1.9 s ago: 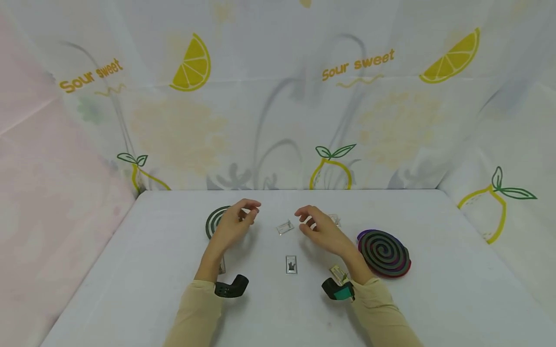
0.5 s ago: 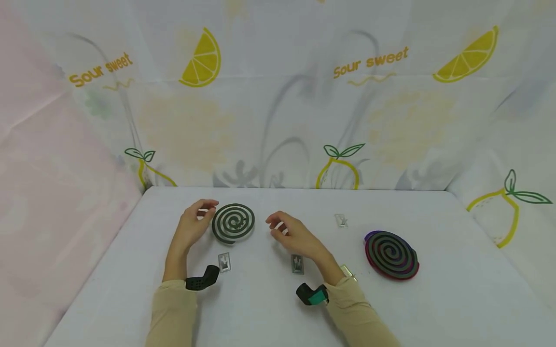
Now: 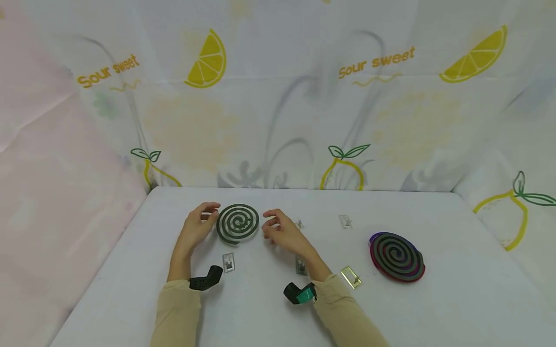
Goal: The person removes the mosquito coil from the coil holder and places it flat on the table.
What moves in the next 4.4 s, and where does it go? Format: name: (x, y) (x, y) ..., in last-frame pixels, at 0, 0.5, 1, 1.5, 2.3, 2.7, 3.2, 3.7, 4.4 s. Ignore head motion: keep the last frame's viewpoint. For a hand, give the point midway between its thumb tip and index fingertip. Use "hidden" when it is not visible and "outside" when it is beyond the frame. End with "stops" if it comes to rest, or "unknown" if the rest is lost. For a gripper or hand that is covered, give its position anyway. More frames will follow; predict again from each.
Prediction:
green spiral mosquito coil: (237, 223) (237, 223) (237, 222) (237, 223) (241, 221) (249, 221) (256, 222) (265, 222) (279, 226)
left hand: (212, 210) (214, 212) (214, 213) (213, 212) (216, 209) (225, 208) (231, 209) (241, 211) (255, 214)
right hand: (258, 223) (253, 225) (251, 225) (252, 225) (256, 221) (264, 219) (271, 218) (280, 217) (293, 219)

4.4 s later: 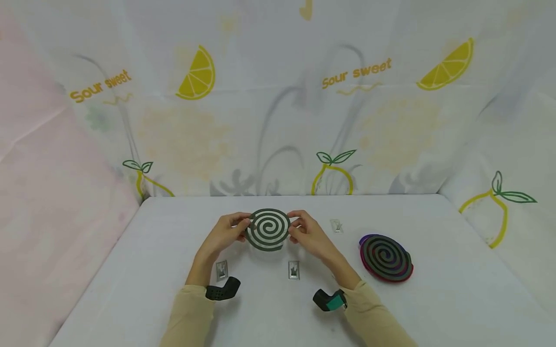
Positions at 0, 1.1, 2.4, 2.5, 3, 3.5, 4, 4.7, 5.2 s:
green spiral mosquito coil: (268, 229) (282, 229) (312, 232) (314, 232) (328, 227) (338, 225) (344, 227) (359, 226) (365, 229)
left hand: (246, 220) (259, 221) (289, 228) (292, 227) (305, 223) (313, 220) (320, 222) (335, 222) (338, 225)
right hand: (283, 223) (296, 221) (326, 223) (328, 223) (343, 218) (351, 215) (356, 214) (372, 215) (374, 218)

